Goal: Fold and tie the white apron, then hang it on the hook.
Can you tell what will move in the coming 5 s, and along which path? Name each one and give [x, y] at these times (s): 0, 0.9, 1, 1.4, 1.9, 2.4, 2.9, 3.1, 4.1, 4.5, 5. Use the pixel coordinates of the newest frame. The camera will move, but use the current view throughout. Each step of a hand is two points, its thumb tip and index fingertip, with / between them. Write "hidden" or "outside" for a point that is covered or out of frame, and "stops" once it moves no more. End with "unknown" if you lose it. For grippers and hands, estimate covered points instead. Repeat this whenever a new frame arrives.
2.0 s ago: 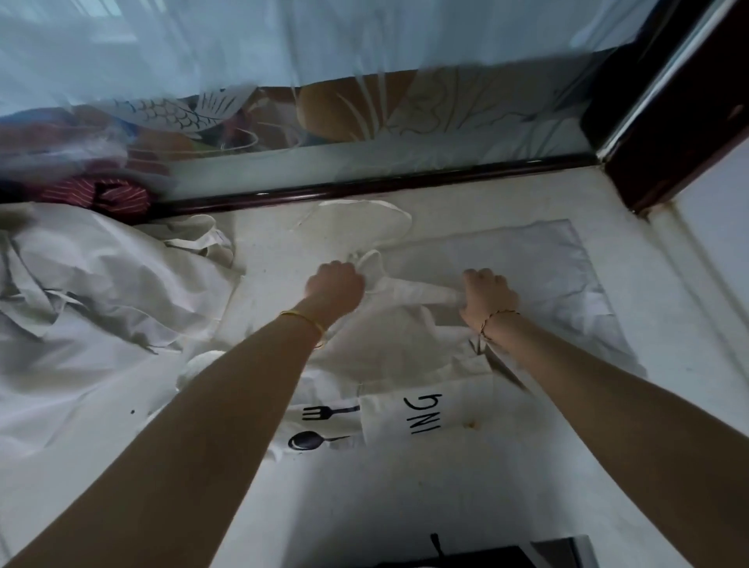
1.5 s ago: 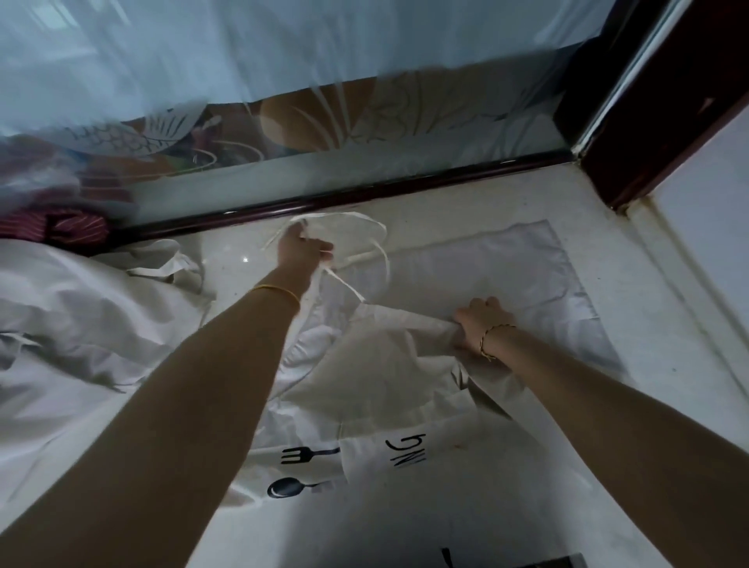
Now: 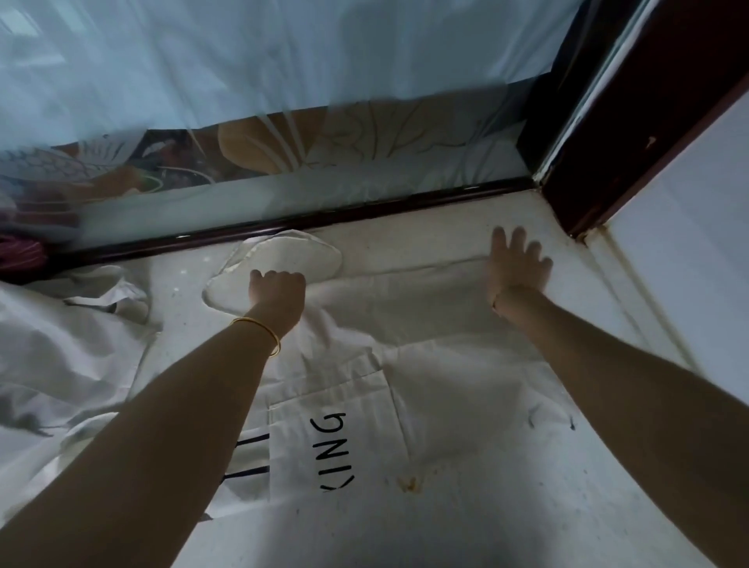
white apron with black utensil print: [369, 369] [388, 385] [394, 386] [396, 387] [380, 368] [389, 369] [394, 368] [394, 370] [403, 374] [406, 378] [386, 371]
left hand: [288, 291]/[294, 283] [392, 327]/[387, 301] [397, 331]/[391, 300] [416, 328]/[410, 294] [509, 398]/[500, 349] [510, 394]/[501, 347] [548, 419]/[542, 399] [542, 421]/[536, 411] [557, 401]/[526, 401] [561, 422]/[532, 418] [518, 412]/[525, 372]
right hand: [498, 285]/[501, 230] [572, 370]/[567, 382] [581, 369]/[579, 383] [594, 406]/[598, 428] [594, 432]/[588, 436] [597, 442]/[596, 439] [596, 415]/[592, 416] [596, 403]/[593, 403] [608, 397]/[600, 391] [633, 406]/[619, 413] [599, 427]/[597, 421]

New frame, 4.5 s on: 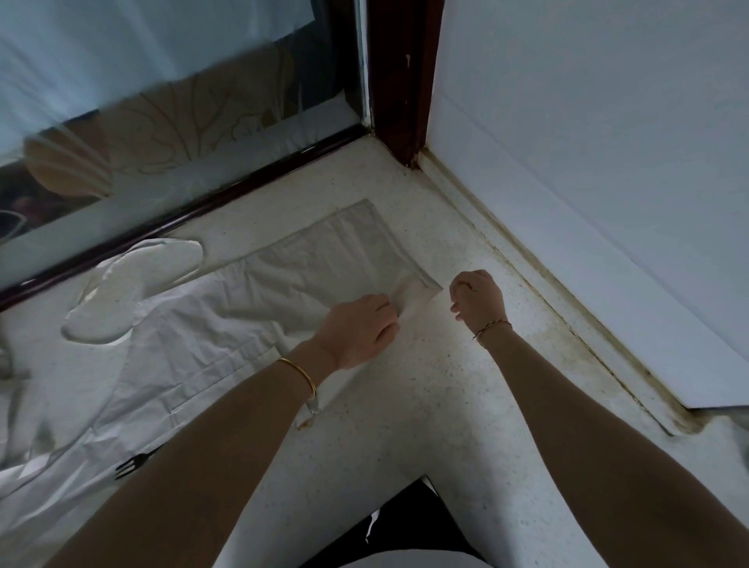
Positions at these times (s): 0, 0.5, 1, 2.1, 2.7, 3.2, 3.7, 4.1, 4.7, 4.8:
white apron with black utensil print: [252, 330] [252, 335] [254, 334] [257, 346] [278, 346] [288, 347] [290, 343] [271, 335] [282, 335] [283, 336]
left hand: [397, 320]/[382, 327] [384, 329]/[384, 294] [387, 333]/[380, 293] [342, 311]/[339, 276] [235, 301]/[228, 277] [253, 275]/[241, 271] [249, 267]/[243, 269] [376, 295]/[374, 284] [441, 328]/[418, 286] [444, 335]/[418, 285]
right hand: [461, 287]/[448, 297] [451, 316]/[447, 312] [458, 315]/[452, 306] [435, 284]/[431, 262] [355, 250]/[359, 237] [307, 244]/[312, 233] [328, 228]/[328, 215] [482, 279]/[471, 272] [482, 327]/[480, 323] [477, 324]/[478, 325]

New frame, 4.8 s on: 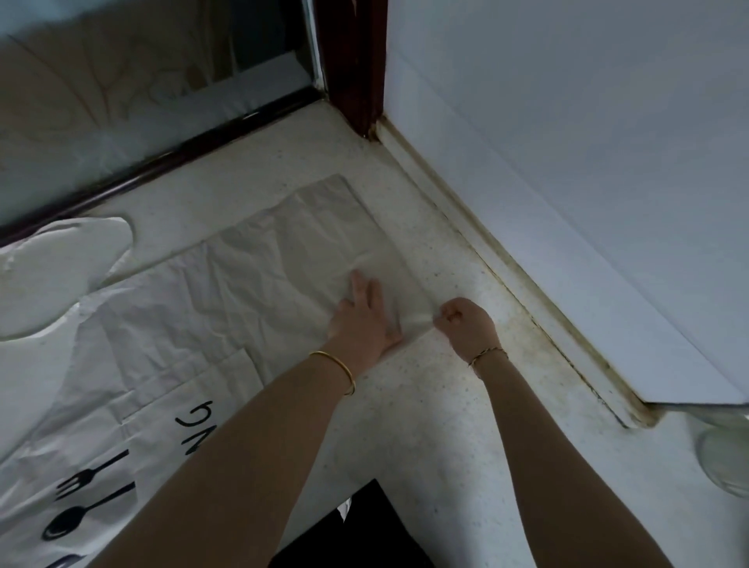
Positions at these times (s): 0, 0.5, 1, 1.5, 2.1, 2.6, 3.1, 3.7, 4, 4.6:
white apron with black utensil print: [217, 334] [215, 338] [204, 360] [201, 362] [190, 363] [200, 342] [211, 343] [197, 310] [195, 313] [185, 324]
left hand: [401, 328]/[373, 273] [317, 323]/[318, 309] [121, 441]/[128, 420] [225, 482]/[219, 420] [192, 462]/[180, 418] [116, 444]/[140, 420] [76, 407]/[80, 405] [75, 304]/[69, 312] [81, 307]/[71, 290] [209, 316]/[203, 270]
right hand: [435, 315]/[436, 316] [349, 321]/[336, 294] [227, 378]/[216, 347] [258, 388]/[266, 338] [282, 373]/[265, 369] [331, 347]/[315, 340] [310, 263]/[320, 267] [280, 237]/[292, 251] [280, 229]/[288, 220] [335, 248]/[353, 226]

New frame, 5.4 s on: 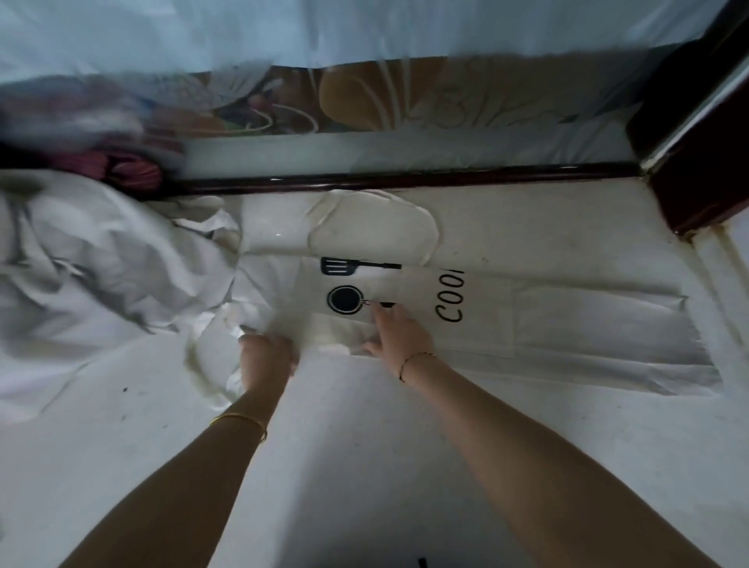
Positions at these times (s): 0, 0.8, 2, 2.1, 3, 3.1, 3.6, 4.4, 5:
white apron with black utensil print: [456, 322] [455, 333] [454, 333] [456, 333] [527, 343] [535, 342] [546, 342] stops
left hand: [277, 331]/[274, 349] [137, 227]/[142, 233] [269, 316]/[226, 308] [268, 318]/[226, 312] [501, 337]/[480, 306] [538, 369]/[518, 333] [419, 286]/[432, 259] [478, 321]/[470, 304] [489, 329]/[475, 306]
right hand: [361, 339]/[373, 298] [379, 367]/[383, 312] [351, 338]/[362, 328] [356, 339]/[367, 327] [469, 301]/[465, 320] [496, 309]/[493, 321] [535, 330]/[549, 349] [567, 337]/[578, 324] [562, 341]/[572, 312]

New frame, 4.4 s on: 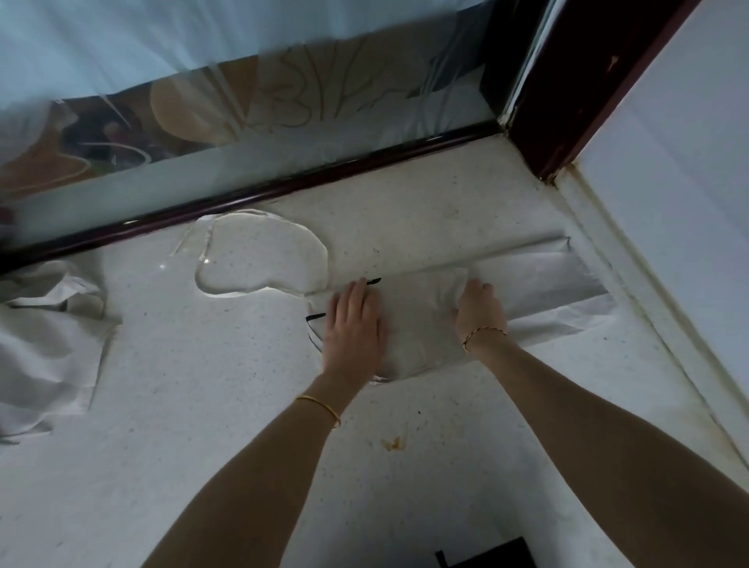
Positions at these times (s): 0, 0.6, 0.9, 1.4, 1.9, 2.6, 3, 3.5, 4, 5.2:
white apron with black utensil print: [451, 314] [452, 314] [446, 315] [448, 317] [460, 313] [460, 314] [460, 309] [459, 301] [461, 301] [463, 310]
left hand: [376, 318]/[369, 302] [392, 321]/[377, 300] [465, 314]/[446, 289] [486, 327]/[465, 280] [545, 239]/[563, 214] [562, 248]/[565, 245] [565, 235]/[563, 237] [570, 231]/[587, 229] [572, 233]/[574, 236] [555, 242]/[570, 240]
right hand: [466, 306]/[474, 290] [462, 311]/[465, 280] [560, 300]/[591, 278] [586, 303]/[590, 306] [600, 284]/[591, 271] [592, 285]/[595, 285] [592, 288]/[596, 295] [595, 295]/[593, 298] [596, 295]/[597, 298] [596, 307]/[595, 295]

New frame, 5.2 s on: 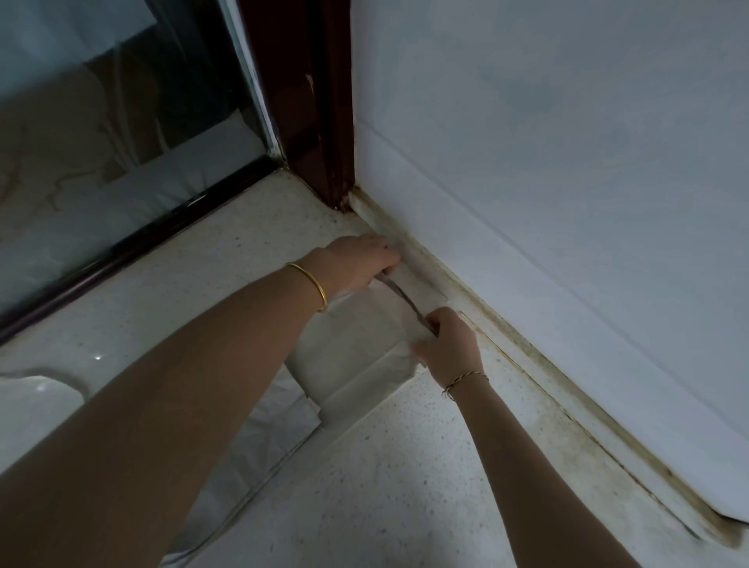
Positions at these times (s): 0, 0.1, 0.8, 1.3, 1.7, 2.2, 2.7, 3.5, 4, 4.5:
white apron with black utensil print: [287, 404] [283, 407] [262, 423] [263, 434] [203, 448] [163, 473] [172, 504] [214, 509] [214, 500] [204, 497]
left hand: [368, 279]/[383, 270] [366, 277]/[374, 272] [337, 282]/[347, 275] [339, 299]/[345, 281] [367, 371]/[340, 356] [321, 491]/[312, 445] outside outside outside outside
right hand: [426, 341]/[421, 327] [427, 343]/[417, 329] [394, 398]/[383, 388] [385, 367]/[397, 359] [355, 435]/[365, 447] [364, 460]/[326, 437] [313, 547]/[322, 538] [302, 554]/[318, 523] [313, 536]/[320, 507] [312, 540]/[314, 524]

